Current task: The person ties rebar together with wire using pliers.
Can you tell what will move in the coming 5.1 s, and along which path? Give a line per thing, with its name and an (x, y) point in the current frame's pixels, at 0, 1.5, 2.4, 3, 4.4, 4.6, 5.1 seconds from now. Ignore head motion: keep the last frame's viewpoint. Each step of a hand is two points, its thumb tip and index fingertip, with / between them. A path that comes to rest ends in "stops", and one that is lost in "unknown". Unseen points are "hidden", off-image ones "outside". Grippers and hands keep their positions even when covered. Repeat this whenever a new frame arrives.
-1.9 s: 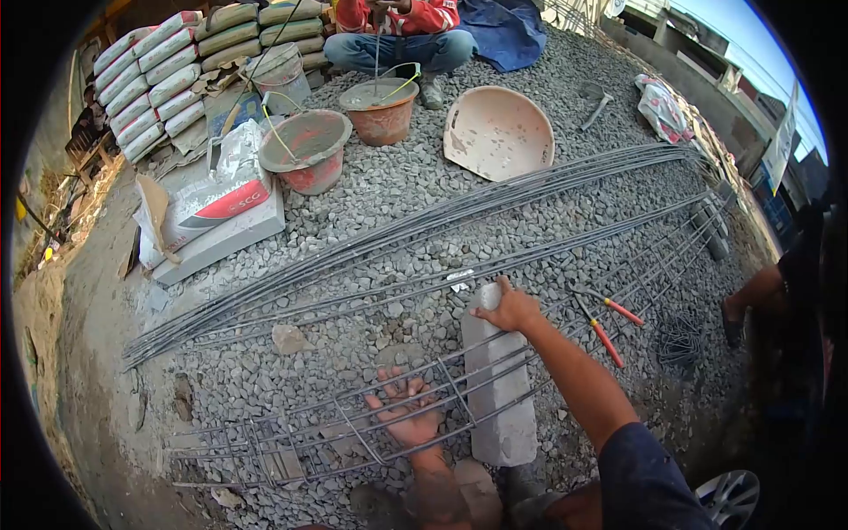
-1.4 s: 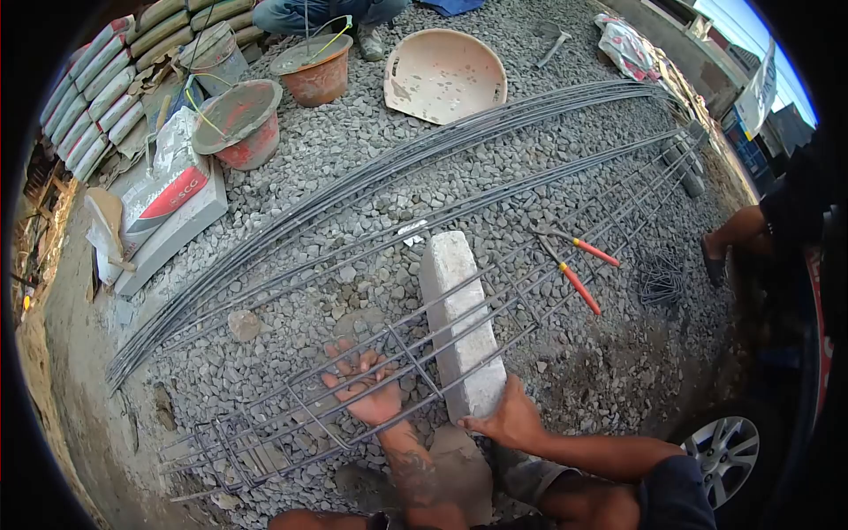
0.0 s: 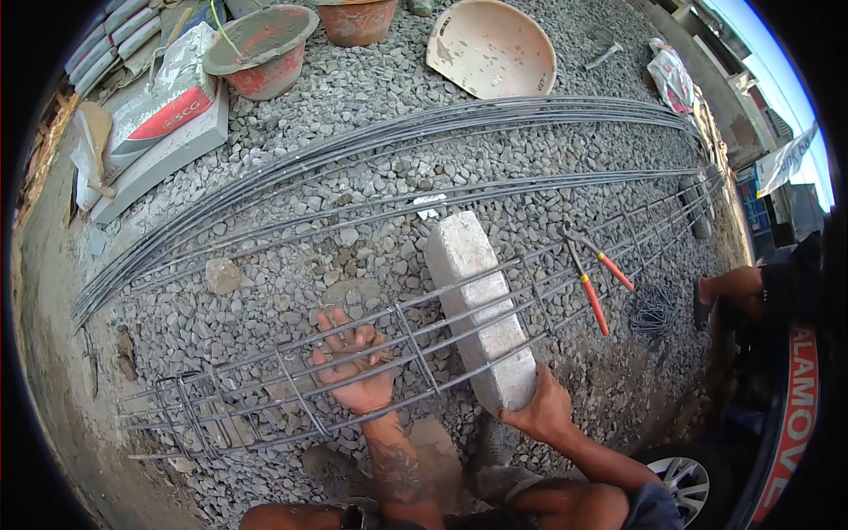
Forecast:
white concrete block: (480, 311) (507, 326) stops
rebar cage: (404, 355) (427, 337) stops
piece of tie wire: hidden hidden hidden (493, 370) (454, 375) (458, 381) (449, 382)
left hand: (311, 351)/(317, 311) (463, 440)/(474, 451) (446, 341)/(424, 341) (475, 379)/(488, 386) (458, 364)/(452, 359) (459, 386)/(458, 379) (448, 386)/(437, 375)
right hand: (501, 413)/(541, 364) (436, 345)/(446, 340) (465, 373)/(493, 326) (516, 361)/(495, 361) (454, 382)/(455, 376) (456, 380)/(456, 375) (455, 380)/(450, 380)

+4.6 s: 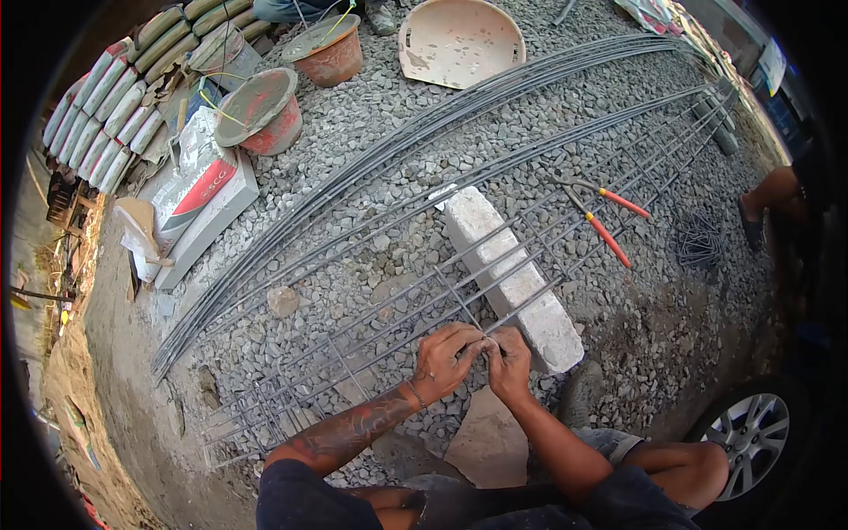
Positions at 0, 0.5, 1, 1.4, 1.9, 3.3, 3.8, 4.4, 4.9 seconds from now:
left hand: (482, 342)/(480, 336) (478, 347)/(467, 338) (477, 344)/(472, 355) (471, 328)/(475, 334) (477, 345)/(472, 332) (474, 336)/(470, 332) (469, 341)/(470, 337) (454, 273)/(438, 260) (453, 273)/(436, 263)
right hand: (486, 340)/(486, 336) (486, 341)/(485, 343) (480, 333)/(485, 338) (477, 331)/(488, 340) (488, 336)/(484, 345) (503, 337)/(489, 346) (482, 330)/(483, 340) (477, 341)/(485, 353) (486, 345)/(493, 342)

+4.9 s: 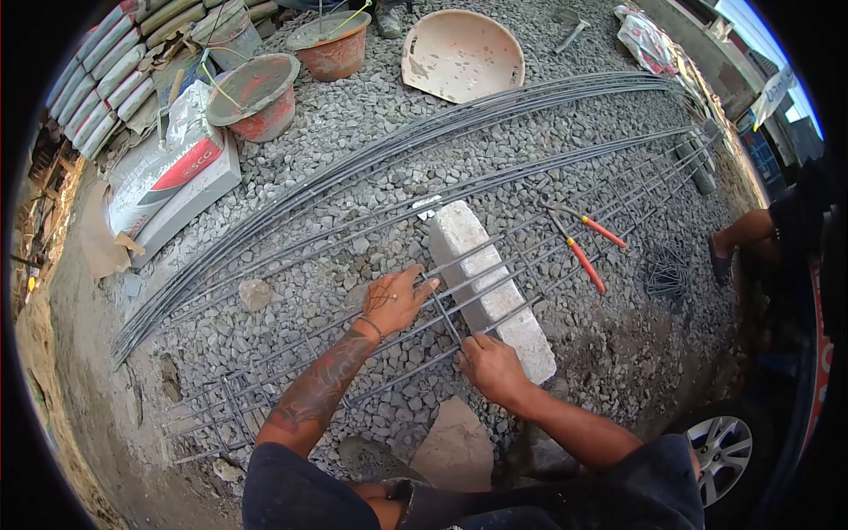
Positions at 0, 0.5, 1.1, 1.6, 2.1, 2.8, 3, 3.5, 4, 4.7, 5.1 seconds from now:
red-handled pliers: (578, 232) (570, 237) (591, 289) (497, 405) (485, 405) (504, 380) (508, 378) (515, 380) (528, 352) (525, 369) (514, 390)
left hand: (437, 283)/(419, 271) (432, 277)/(417, 265) (460, 394)/(443, 369) (458, 374)/(459, 373) (463, 384)/(454, 389) (502, 352)/(509, 361) (509, 342)/(510, 358) (497, 342)/(519, 344) (415, 284)/(384, 275) (464, 330)/(497, 335) (475, 329)/(488, 350)
right hand: (464, 355)/(470, 353) (572, 243)/(586, 220) (590, 298)/(589, 300) (499, 417)/(503, 422) (485, 425)/(500, 429) (506, 415)/(511, 392) (512, 418)/(516, 393) (530, 413)/(553, 413) (558, 368)/(565, 355) (557, 382)/(564, 371) (539, 417)/(553, 402)

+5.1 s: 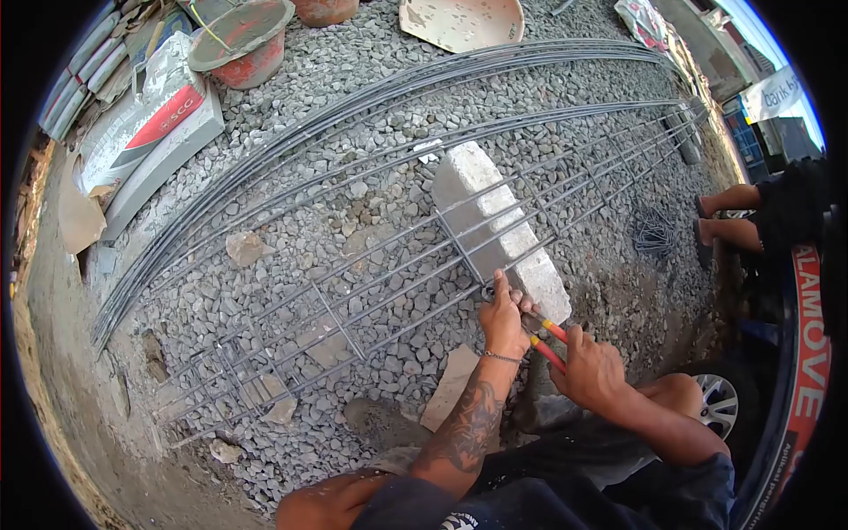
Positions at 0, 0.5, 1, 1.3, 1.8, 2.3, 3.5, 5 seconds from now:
red-handled pliers: (539, 331) (521, 315) (541, 331) (544, 346) (538, 332) (573, 298) (545, 263) (545, 263)
left hand: (495, 270)/(509, 292) (531, 277)/(532, 296) (529, 285)/(541, 295) (516, 298)/(528, 315) (510, 298)/(532, 311) (549, 269)/(550, 271) (578, 194)/(558, 197) (429, 204)/(436, 209)
right hand: (563, 358)/(577, 343) (553, 359)/(567, 349) (545, 372)/(564, 352) (552, 381)/(559, 366) (553, 381)/(572, 357) (591, 344)/(600, 347) (577, 168)/(559, 174) (474, 221)/(477, 228)

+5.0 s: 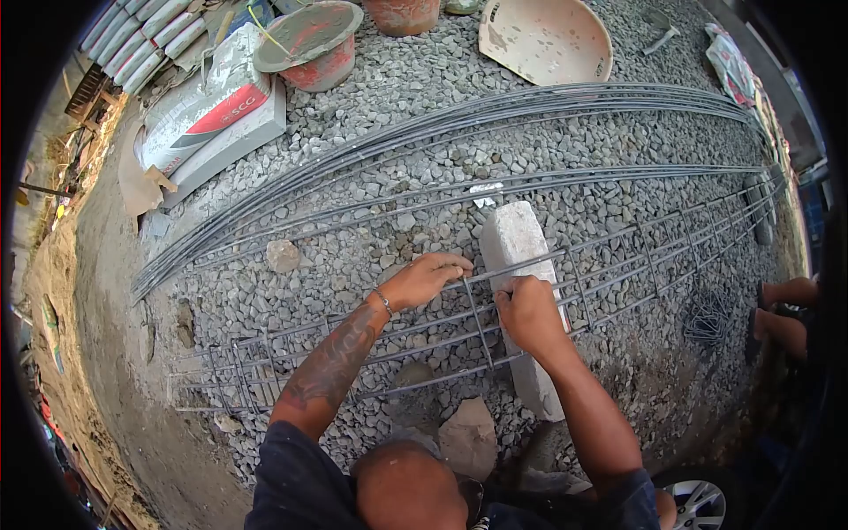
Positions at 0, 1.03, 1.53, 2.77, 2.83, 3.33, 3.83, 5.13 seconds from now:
left hand: (461, 265)/(471, 268) (464, 272)/(462, 270) (451, 274)/(453, 270) unknown
right hand: (502, 295)/(505, 301) (496, 292)/(498, 294) (565, 349)/(572, 351) unknown

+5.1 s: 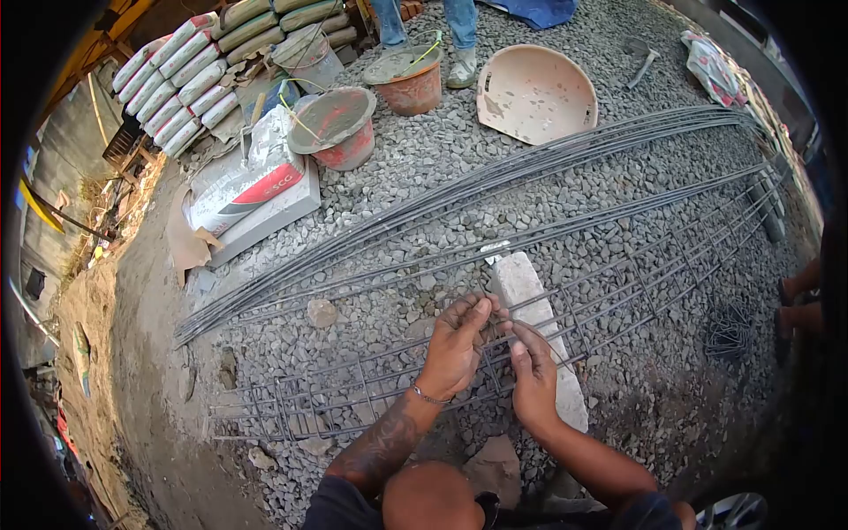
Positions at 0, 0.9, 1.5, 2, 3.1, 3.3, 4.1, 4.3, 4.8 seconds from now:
red-handled pliers: (581, 373) (581, 373) (581, 373) (581, 373) (668, 372) (648, 393) (644, 400) (641, 399) (640, 387)
long strand of tie wire: (501, 322) (542, 318) (543, 303) (644, 237) (617, 324) (610, 343) (607, 348) (607, 347) (617, 347)
left hand: (484, 303)/(494, 299) (496, 342)/(505, 381) (546, 299)/(544, 280) (642, 238)/(618, 235) (599, 327)/(592, 321) (595, 346)/(588, 339) (593, 352)/(585, 344) (594, 352)/(588, 344) (604, 350)/(601, 341)
right hand: (522, 342)/(517, 328) (598, 292)/(579, 287) (531, 319)/(513, 321) (603, 383)/(610, 359) (666, 400)/(669, 395) (653, 414)/(654, 407) (645, 417)/(646, 403) (637, 413)/(643, 400) (620, 407)/(642, 393)

